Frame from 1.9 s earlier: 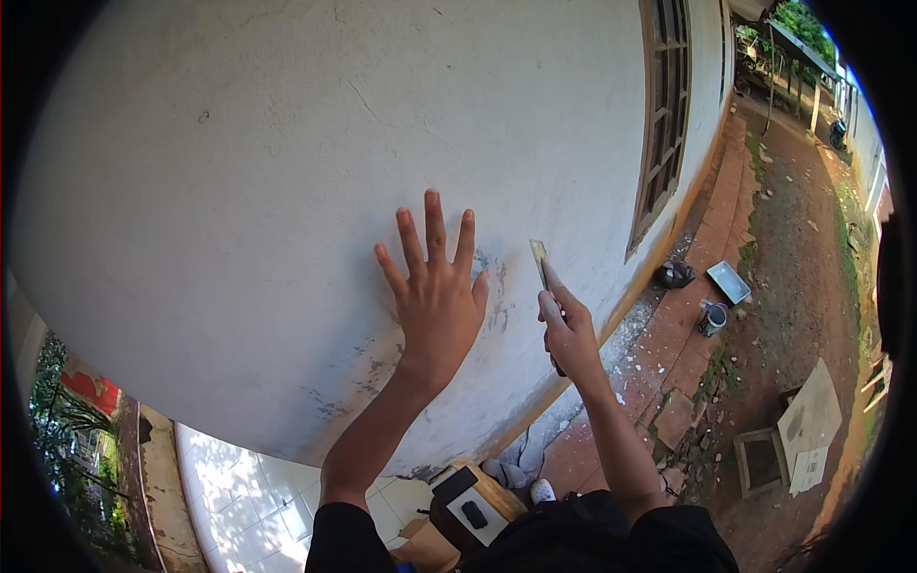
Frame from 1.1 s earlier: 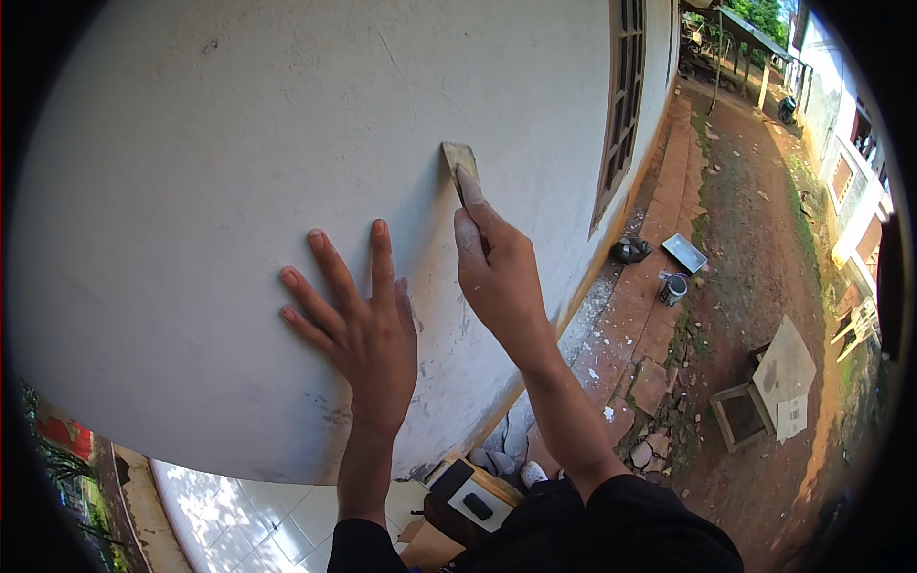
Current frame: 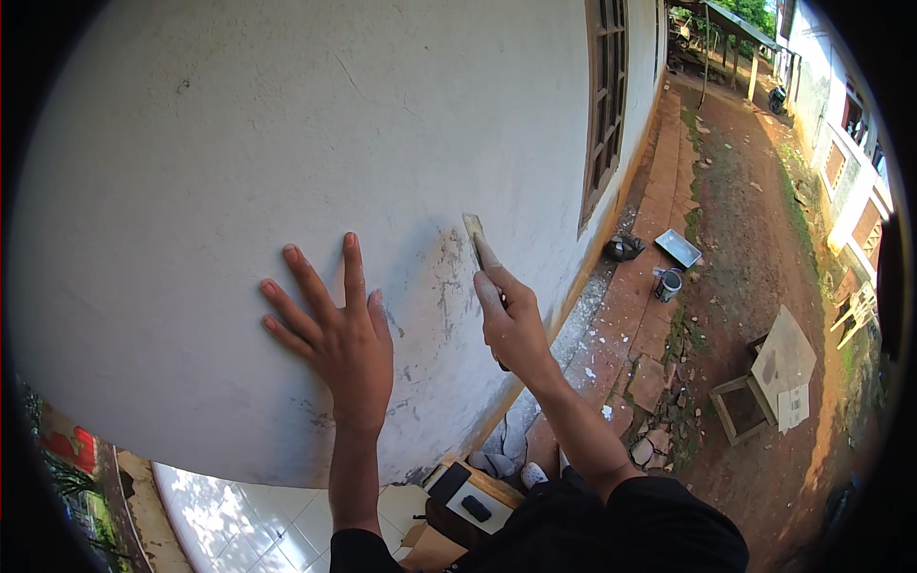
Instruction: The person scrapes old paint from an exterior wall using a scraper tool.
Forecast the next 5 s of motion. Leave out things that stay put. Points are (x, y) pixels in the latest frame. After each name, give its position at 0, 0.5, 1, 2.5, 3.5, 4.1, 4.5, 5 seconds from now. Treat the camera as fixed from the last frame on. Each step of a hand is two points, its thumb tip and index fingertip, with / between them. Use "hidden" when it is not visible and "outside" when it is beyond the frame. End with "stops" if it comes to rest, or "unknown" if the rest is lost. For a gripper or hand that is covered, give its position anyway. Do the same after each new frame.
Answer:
metal paint scraper with dark handle: (483, 258) (451, 235) (464, 158) (461, 211) (493, 145) (508, 107) (517, 87) (522, 75)
right hand: (482, 269)/(484, 235) (448, 257)/(448, 221) (463, 183)/(458, 158) (459, 236)/(455, 211) (496, 154)/(488, 146) (511, 119)/(503, 106) (521, 93)/(511, 91) (527, 84)/(516, 90)

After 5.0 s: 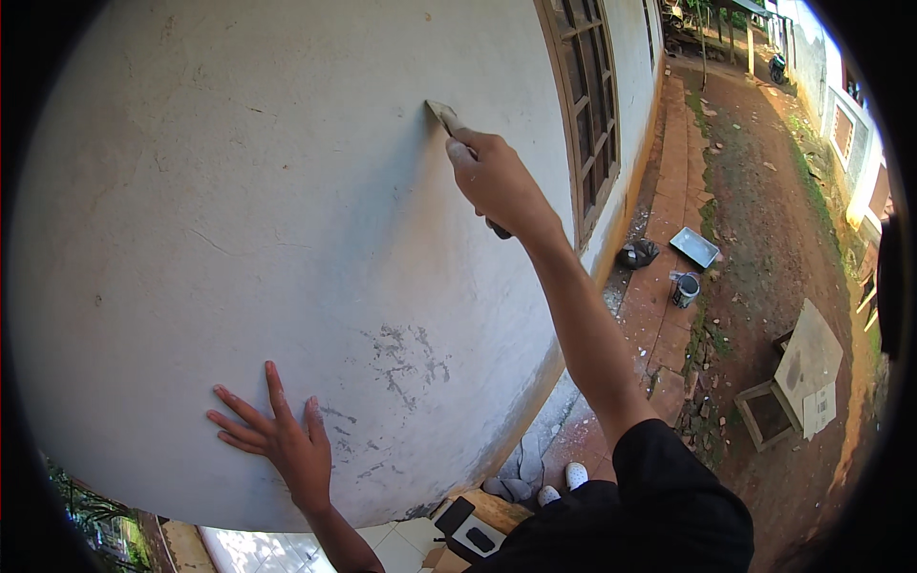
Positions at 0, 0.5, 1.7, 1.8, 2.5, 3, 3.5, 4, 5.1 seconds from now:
metal paint scraper with dark handle: (451, 129) (468, 76) (409, 288) (422, 247) (449, 189) (451, 153) (475, 108) (522, 115) (431, 326)
right hand: (453, 143)/(453, 145) (473, 92)/(463, 99) (407, 315)/(407, 290) (413, 289)/(413, 266) (448, 212)/(444, 214) (452, 168)/(450, 164) (482, 124)/(472, 125) (496, 62)/(491, 67) (426, 350)/(423, 315)

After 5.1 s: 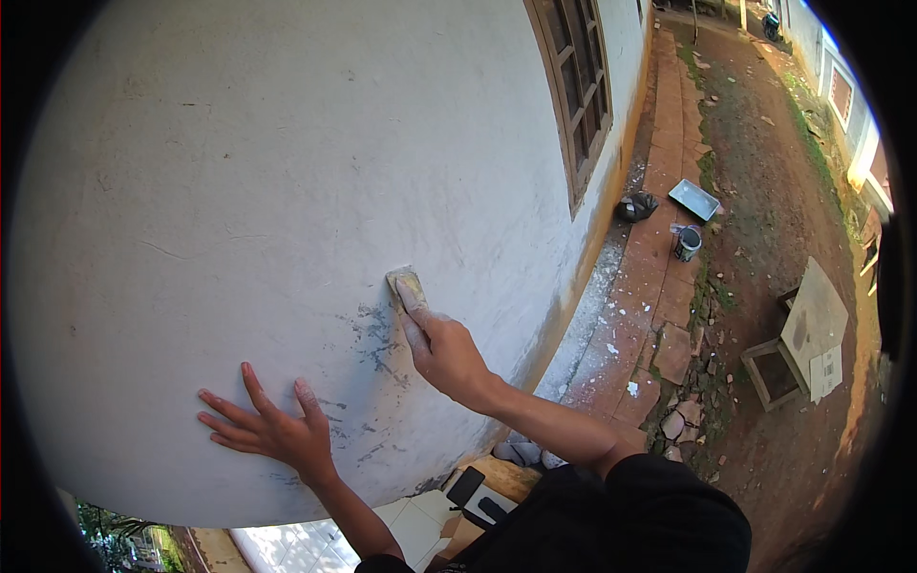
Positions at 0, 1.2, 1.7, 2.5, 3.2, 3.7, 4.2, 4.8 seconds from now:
metal paint scraper with dark handle: (413, 301) (427, 84) (441, 101) (465, 28) (463, 51) (504, 130) (455, 229) (456, 219)
left hand: (294, 381)/(242, 365) (312, 384)/(247, 367) (309, 387)/(241, 371) (300, 389)/(237, 377) (292, 390)/(230, 382) (290, 384)/(231, 376) (286, 389)/(226, 382) (288, 385)/(228, 375)
right hand: (409, 326)/(404, 290) (421, 98)/(421, 103) (435, 113)/(435, 110) (461, 35)/(456, 41) (464, 59)/(455, 66) (498, 138)/(490, 139) (447, 263)/(445, 242) (454, 226)/(451, 209)

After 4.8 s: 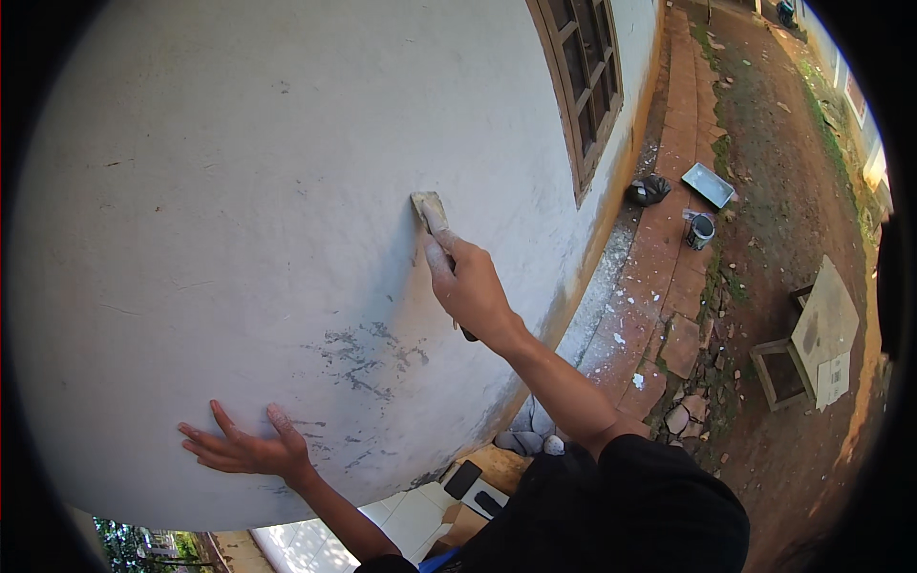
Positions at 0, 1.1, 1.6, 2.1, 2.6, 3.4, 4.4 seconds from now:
metal paint scraper with dark handle: (436, 226) (472, 65) (492, 10) (489, 4) outside (528, 45) (513, 10)
right hand: (431, 236)/(430, 213) (472, 77)/(467, 80) (493, 17)/(485, 25) (490, 11)/(485, 14) outside (526, 54)/(524, 54) (510, 14)/(511, 13)

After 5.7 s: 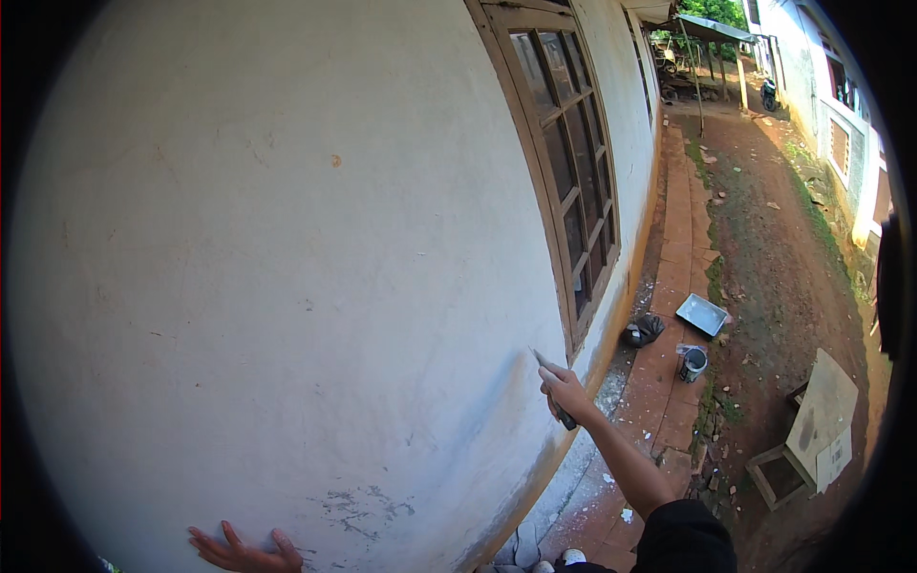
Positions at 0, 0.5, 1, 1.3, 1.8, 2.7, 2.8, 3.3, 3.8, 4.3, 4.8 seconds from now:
metal paint scraper with dark handle: (549, 371) (484, 278) (466, 267) (483, 190) (447, 207) (492, 129) (511, 186) (473, 105) (466, 88) (464, 108) (473, 151)
left hand: (279, 529)/(219, 520) (269, 525)/(219, 517) (270, 528)/(221, 518) (268, 528)/(221, 516) (269, 529)/(224, 516) (262, 529)/(223, 519) stops
right hand: (541, 372)/(534, 360) (480, 293)/(480, 280) (460, 288)/(465, 275) (469, 217)/(475, 202) (440, 241)/(450, 235) (482, 148)/(478, 143) (508, 194)/(500, 184) (479, 121)/(475, 124) (470, 106)/(465, 105) (464, 122)/(462, 112) (475, 165)/(470, 156)

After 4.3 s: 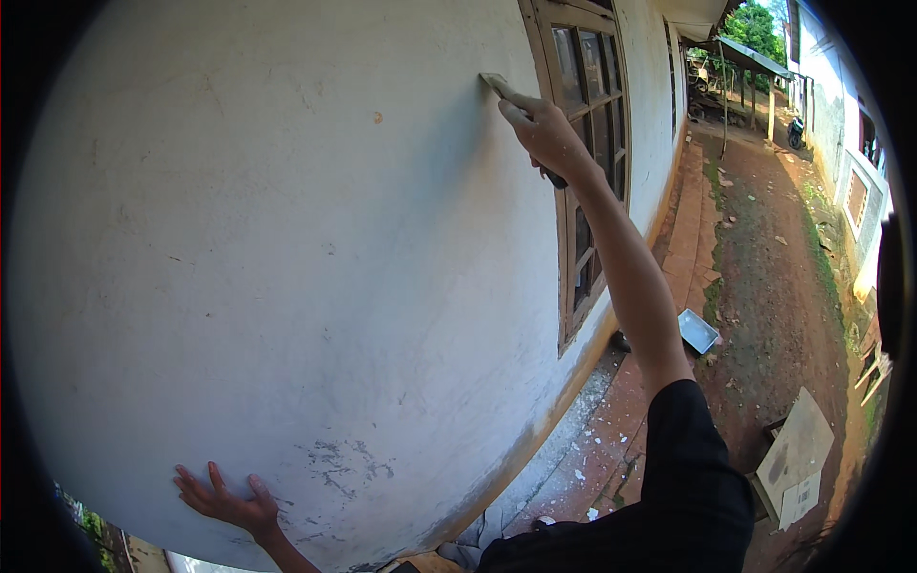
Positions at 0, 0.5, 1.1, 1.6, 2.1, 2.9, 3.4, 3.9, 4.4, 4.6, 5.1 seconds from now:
metal paint scraper with dark handle: (504, 93) (507, 134) (511, 165) (504, 164) (506, 170) (477, 66) (485, 114) (471, 86) (476, 58) (491, 185) (481, 181)
left hand: (244, 477)/(206, 464) (244, 477)/(207, 464) (248, 474)/(210, 460) (247, 474)/(208, 460) (249, 475)/(209, 459) (244, 477)/(205, 463) (249, 475)/(208, 462) (325, 332)/(296, 285) (325, 250)/(302, 188) unknown
right hand: (503, 106)/(502, 96) (507, 147)/(503, 138) (510, 177)/(509, 162) (504, 174)/(502, 157) (505, 178)/(505, 160) (475, 79)/(476, 81) (485, 129)/(488, 127) (471, 102)/(473, 99) (475, 75)/(479, 78) (485, 189)/(482, 172) (480, 195)/(479, 176)

